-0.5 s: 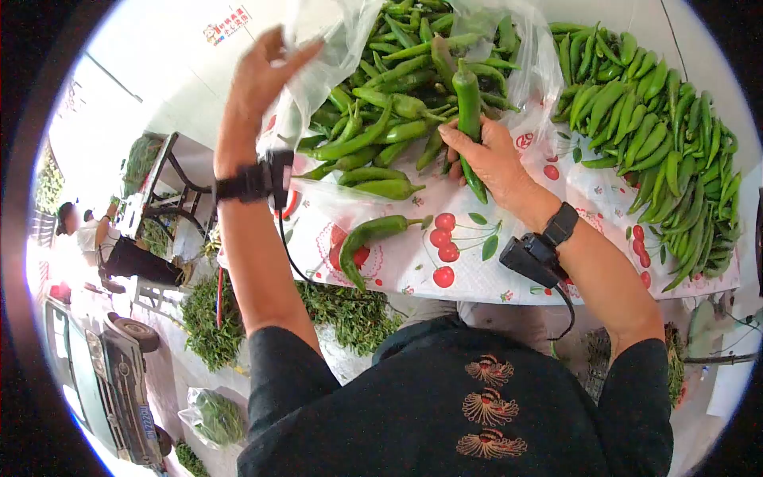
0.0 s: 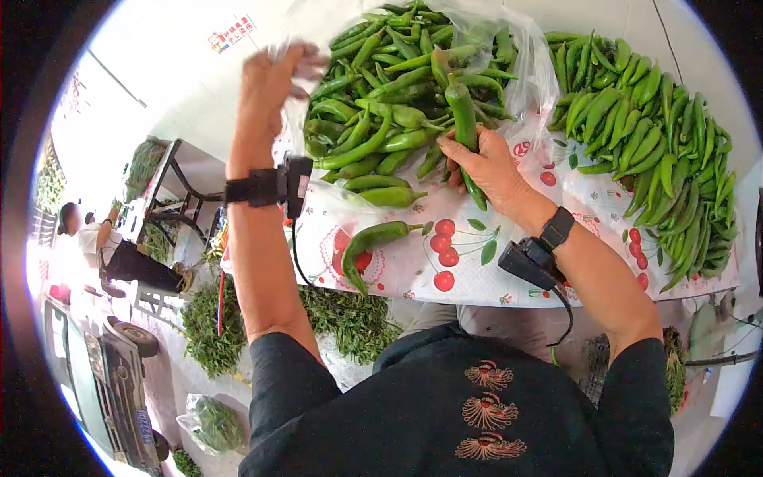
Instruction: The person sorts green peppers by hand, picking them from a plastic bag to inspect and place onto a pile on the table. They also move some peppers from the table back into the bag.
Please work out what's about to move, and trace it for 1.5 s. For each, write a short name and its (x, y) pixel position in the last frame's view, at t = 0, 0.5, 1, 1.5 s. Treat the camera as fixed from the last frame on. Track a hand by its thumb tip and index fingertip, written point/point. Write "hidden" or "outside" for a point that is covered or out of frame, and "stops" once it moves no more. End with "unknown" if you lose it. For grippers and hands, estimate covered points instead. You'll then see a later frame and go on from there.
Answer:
large straight green pepper: (465, 138) (390, 277) (430, 216) (478, 167)
curved green pepper: (366, 240) (354, 245) (400, 212) (440, 202)
left hand: (304, 46)/(315, 51) (256, 73)/(266, 71) (263, 81)/(261, 83) (353, 145)/(345, 122)
right hand: (442, 140)/(447, 146) (408, 267)/(380, 250) (461, 212)/(442, 197) (488, 187)/(486, 167)

